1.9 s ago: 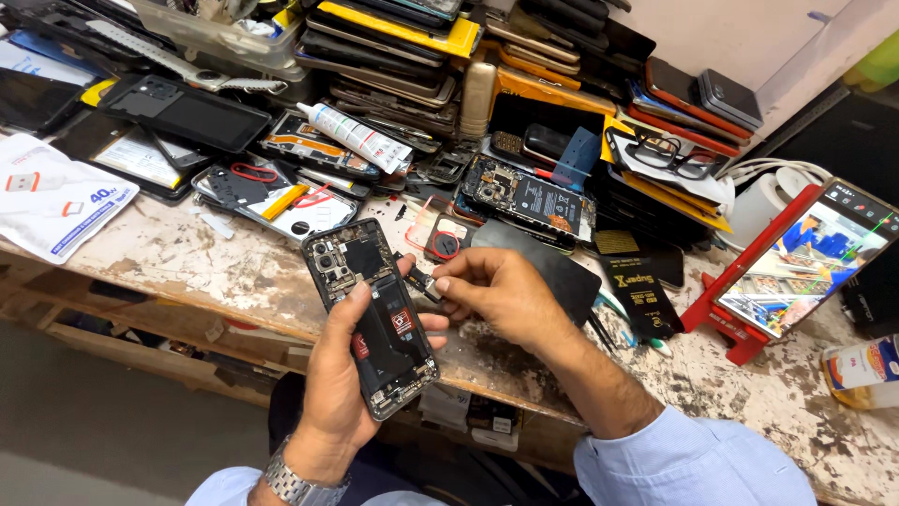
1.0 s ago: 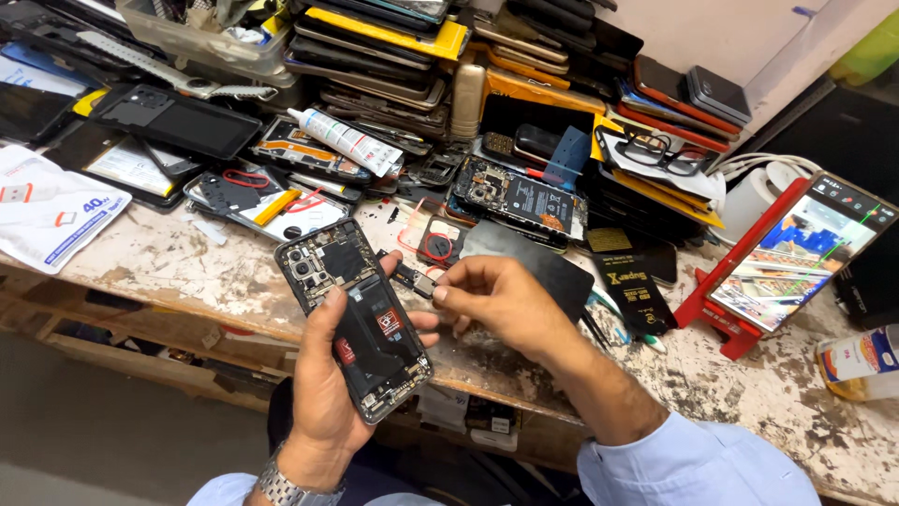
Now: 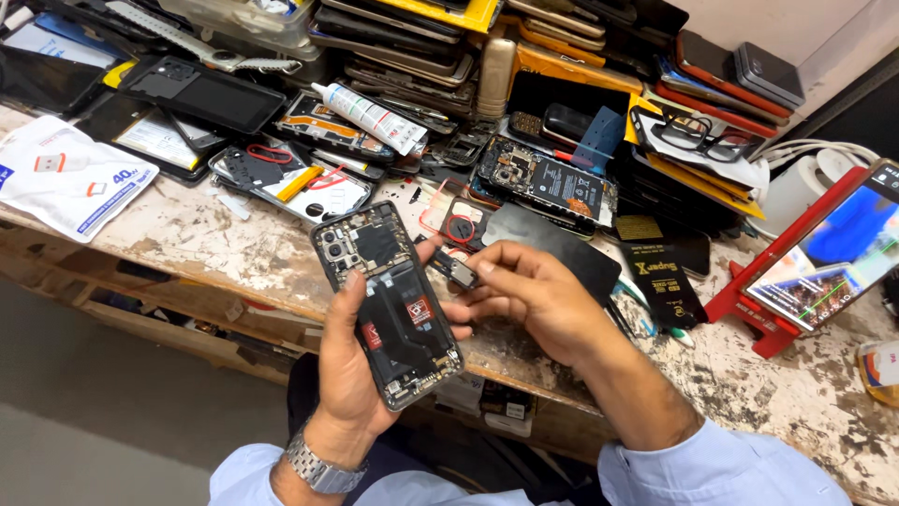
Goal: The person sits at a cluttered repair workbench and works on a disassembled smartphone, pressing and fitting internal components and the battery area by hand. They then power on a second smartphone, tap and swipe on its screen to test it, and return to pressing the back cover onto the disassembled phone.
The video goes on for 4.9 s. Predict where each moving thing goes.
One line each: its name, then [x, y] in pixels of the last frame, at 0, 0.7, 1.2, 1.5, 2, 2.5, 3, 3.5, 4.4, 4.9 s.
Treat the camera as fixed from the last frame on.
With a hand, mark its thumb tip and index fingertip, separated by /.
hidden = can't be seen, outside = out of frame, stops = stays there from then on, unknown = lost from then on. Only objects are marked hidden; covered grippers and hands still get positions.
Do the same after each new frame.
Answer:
smartphone with back cover removed: [388, 304] [400, 309] [416, 303] [426, 301] [433, 302] [444, 306] [442, 310] [443, 313] [448, 328] [459, 335]
small black speaker module: [454, 268] [508, 282] [525, 359] [518, 361] [506, 411] [512, 409] [518, 407] [523, 406] [520, 418] [527, 426]
left hand: [347, 270]/[435, 242] [347, 277]/[441, 250] [361, 274]/[452, 242] [378, 273]/[464, 242] [379, 270]/[469, 245] [400, 269]/[482, 249] [390, 272]/[481, 255] [378, 278]/[485, 256] [389, 304]/[495, 273] [409, 313]/[508, 282]
right hand: [483, 262]/[467, 264] [523, 293]/[512, 255] [546, 353]/[552, 321] [541, 359]/[560, 334] [535, 417]/[513, 387] [523, 431]/[487, 393] [523, 440]/[481, 401] [554, 396]/[540, 384] [529, 393]/[525, 391] [537, 398]/[534, 403]

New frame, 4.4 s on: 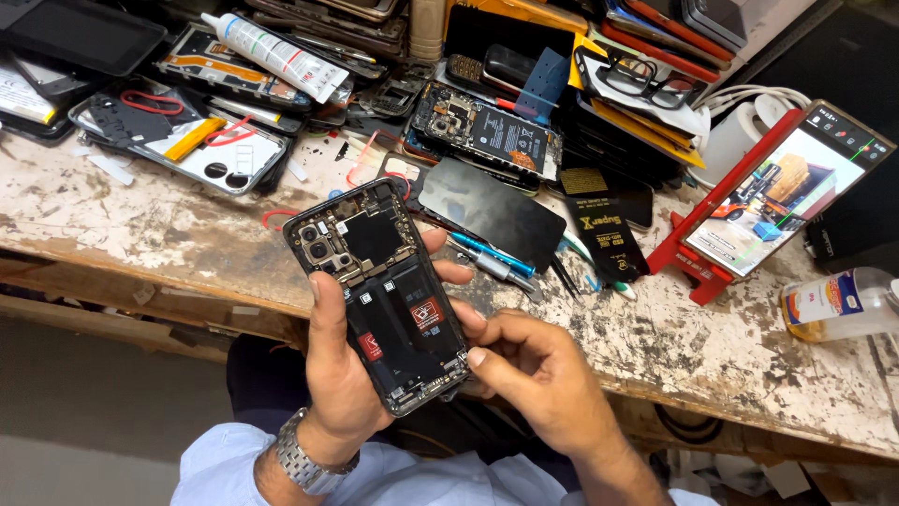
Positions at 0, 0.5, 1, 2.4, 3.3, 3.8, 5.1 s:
smartphone with back cover removed: [379, 295] [392, 302] [395, 305] [390, 306] [396, 308] [388, 307] [386, 310]
small black speaker module: [461, 384] [469, 391] [470, 396] [473, 393] [479, 394] [468, 397] [473, 402]
left hand: [305, 273]/[430, 232] [329, 282]/[446, 241] [335, 285]/[450, 247] [331, 295]/[441, 245] [348, 299]/[448, 251] [323, 283]/[436, 250] [328, 299]/[439, 257]
right hand: [473, 356]/[469, 354] [481, 360]/[479, 365] [485, 366]/[481, 366] [477, 363]/[475, 358] [481, 367]/[490, 367] [472, 367]/[476, 370] [466, 374]/[468, 370]

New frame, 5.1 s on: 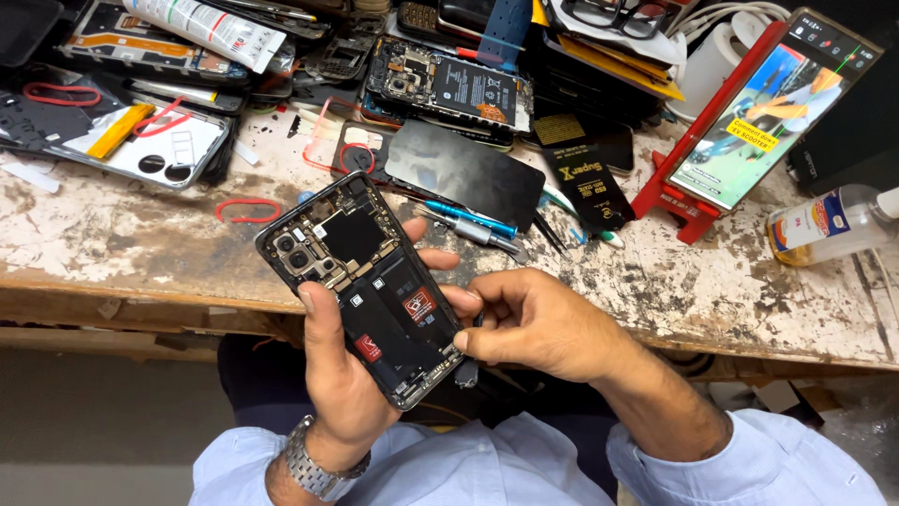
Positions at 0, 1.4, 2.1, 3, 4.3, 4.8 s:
smartphone with back cover removed: [362, 290] [358, 275] [356, 275] [319, 272] [453, 419] [445, 437]
small black speaker module: [468, 370] [450, 349] [433, 350] [413, 344] [476, 357] [464, 374]
left hand: [296, 285]/[414, 226] [284, 260]/[390, 201] [289, 263]/[394, 203] [248, 289]/[346, 207] [460, 344]/[469, 353] [444, 366]/[451, 370]
right hand: [457, 343]/[459, 338] [465, 345]/[474, 314] [440, 340]/[453, 309] [409, 370]/[426, 317] [514, 374]/[507, 337] [516, 386]/[499, 367]

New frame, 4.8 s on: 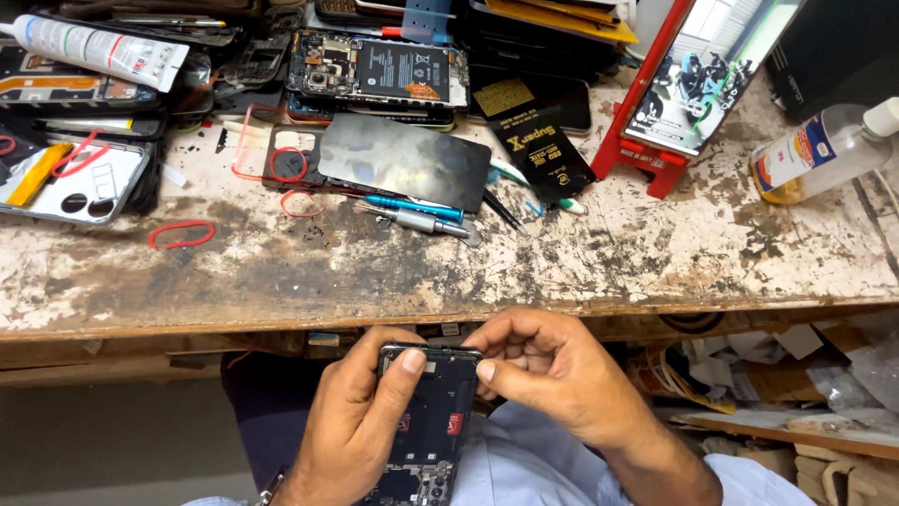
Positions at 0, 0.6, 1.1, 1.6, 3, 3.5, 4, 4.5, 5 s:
smartphone with back cover removed: [421, 430] [421, 434] [420, 434] [416, 432] [448, 374] [448, 375] [444, 376] [461, 370] [475, 378]
small black speaker module: [435, 364] [434, 372] [435, 375] [427, 370] [420, 296] [423, 299] [444, 303] hidden hidden
left hand: [411, 359]/[423, 361] [423, 371]/[421, 367] [423, 376]/[420, 368] [412, 371]/[412, 362] [357, 342]/[373, 279] [364, 333]/[384, 294] [389, 331]/[404, 307] [449, 378]/[446, 349] [474, 390]/[458, 378]
right hand: [490, 370]/[474, 351] [479, 376]/[470, 360] [471, 373]/[471, 363] [463, 376]/[463, 354] [488, 367]/[485, 354] [489, 367]/[490, 354] [479, 381]/[477, 360] [480, 352]/[469, 328] [492, 367]/[489, 353]

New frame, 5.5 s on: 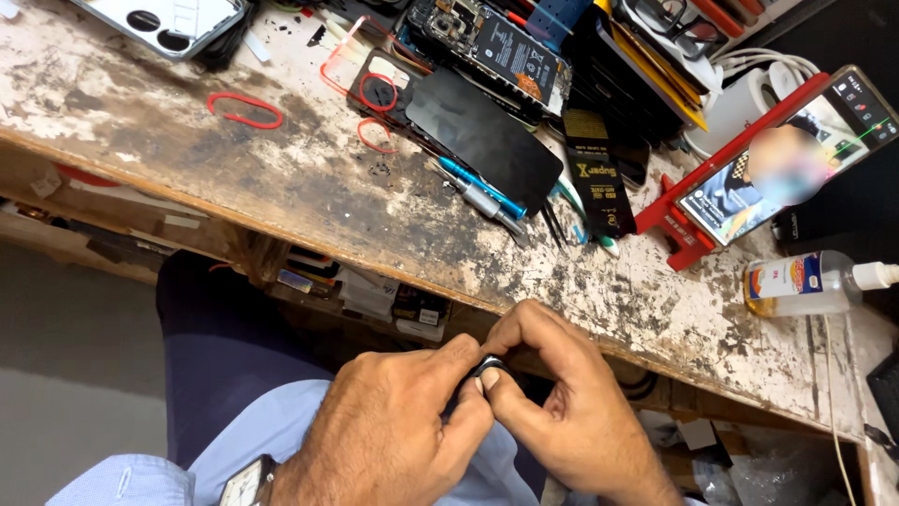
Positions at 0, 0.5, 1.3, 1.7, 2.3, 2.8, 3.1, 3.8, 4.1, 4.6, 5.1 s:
smartphone with back cover removed: [482, 378] [494, 378] [502, 384] [496, 383] [477, 391] [473, 286] [433, 252] [427, 248] [422, 254] [423, 253] [436, 243]
left hand: [477, 390]/[463, 374] [475, 401]/[462, 380] [482, 422]/[472, 378] [470, 412]/[468, 373] [440, 392]/[447, 368] [394, 339]/[401, 289] [353, 236]/[408, 228] [364, 227]/[412, 221] [357, 236]/[399, 228] [360, 230]/[406, 224] [376, 222]/[415, 215]
right hand: [491, 378]/[498, 364] [495, 383]/[501, 364] [504, 395]/[508, 369] [494, 393]/[500, 365] [562, 368]/[511, 321] [511, 367]/[535, 270] [473, 336]/[505, 243] [474, 310]/[490, 244] [467, 312]/[483, 244] [476, 313]/[488, 243] [492, 305]/[505, 238]

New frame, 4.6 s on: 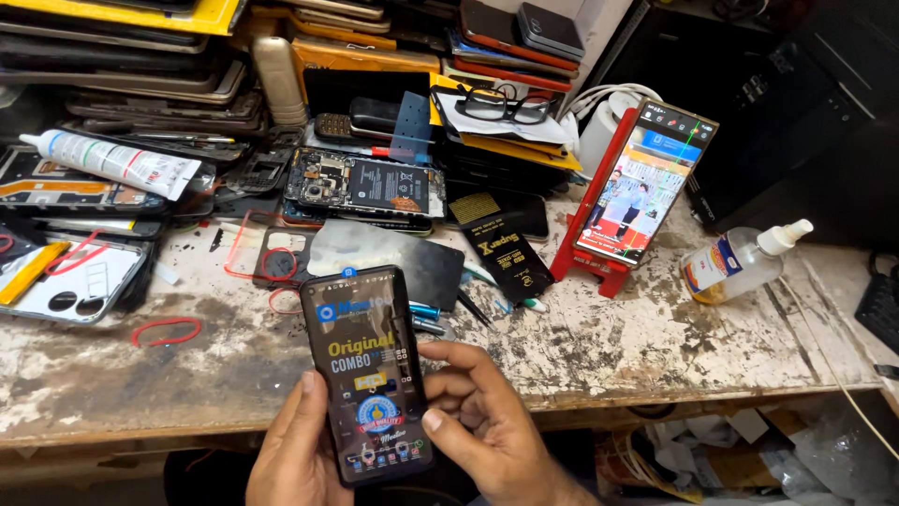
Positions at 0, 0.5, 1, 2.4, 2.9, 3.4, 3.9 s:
smartphone with back cover removed: [368, 377] [378, 362] [391, 321] [364, 316] [395, 297] [379, 303] [339, 346]
left hand: [306, 378]/[352, 349] [320, 363]/[359, 337] [335, 317]/[369, 299] [304, 321]/[339, 304] [332, 301]/[372, 280] [403, 323]/[361, 261] [278, 356]/[388, 269]
right hand: [429, 416]/[420, 345] [441, 403]/[433, 335] [456, 363]/[458, 295] [445, 395]/[427, 358] [454, 378]/[447, 341] [433, 397]/[435, 354] [458, 375]/[452, 331]

